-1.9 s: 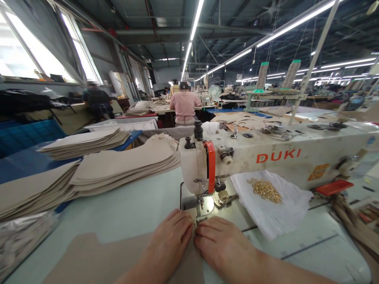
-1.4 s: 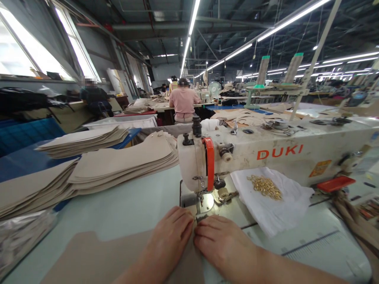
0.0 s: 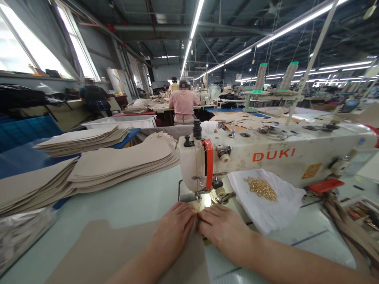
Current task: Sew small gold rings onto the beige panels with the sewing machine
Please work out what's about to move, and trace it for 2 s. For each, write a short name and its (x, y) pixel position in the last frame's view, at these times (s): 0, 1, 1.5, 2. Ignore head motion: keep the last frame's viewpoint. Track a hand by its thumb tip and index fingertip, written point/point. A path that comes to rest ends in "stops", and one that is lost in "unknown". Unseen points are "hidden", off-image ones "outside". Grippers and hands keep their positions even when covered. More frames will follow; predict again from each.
beige fabric panel: (131, 251) (144, 230) (139, 239) (139, 236)
left hand: (195, 213)/(199, 217) (196, 200)/(201, 205) (194, 216)/(203, 208) (192, 220)/(202, 206)
right hand: (201, 235)/(201, 231) (203, 221)/(201, 218) (202, 232)/(201, 228) (202, 229)/(203, 228)

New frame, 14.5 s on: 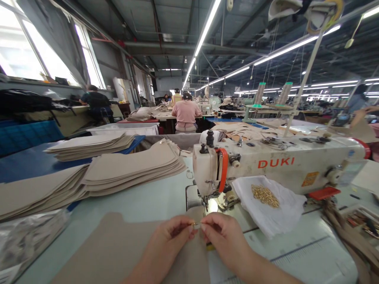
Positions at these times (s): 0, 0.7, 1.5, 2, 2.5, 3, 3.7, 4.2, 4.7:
beige fabric panel: (131, 249) (131, 249) (128, 274) (134, 271) (136, 269) (136, 265) (139, 257) (144, 253) (143, 253)
left hand: (193, 230)/(195, 230) (193, 230)/(194, 236) (186, 237)/(194, 225) (193, 227)/(200, 233) (196, 225)/(200, 235) (195, 227)/(199, 235) (197, 224)/(201, 233) (199, 224)/(202, 231) (200, 223)/(202, 231)
right hand: (204, 227)/(200, 236) (205, 232)/(203, 238) (196, 227)/(199, 229) (198, 227)/(200, 227) (197, 223)/(201, 226) (219, 260)/(214, 261) (203, 263)/(203, 261) stops

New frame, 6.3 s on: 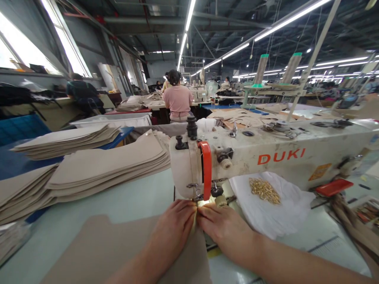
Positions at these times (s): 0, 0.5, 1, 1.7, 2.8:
beige fabric panel: (129, 248) (125, 253) (125, 253) (135, 234) (110, 267)
left hand: (195, 211)/(201, 215) (194, 213)/(201, 214) (189, 224)/(199, 214) (187, 221)/(198, 212) (179, 232)/(189, 215)
right hand: (202, 229)/(198, 226) (200, 231)/(198, 227) (199, 243)/(200, 239) (198, 236)/(201, 234) (194, 240)/(193, 239)

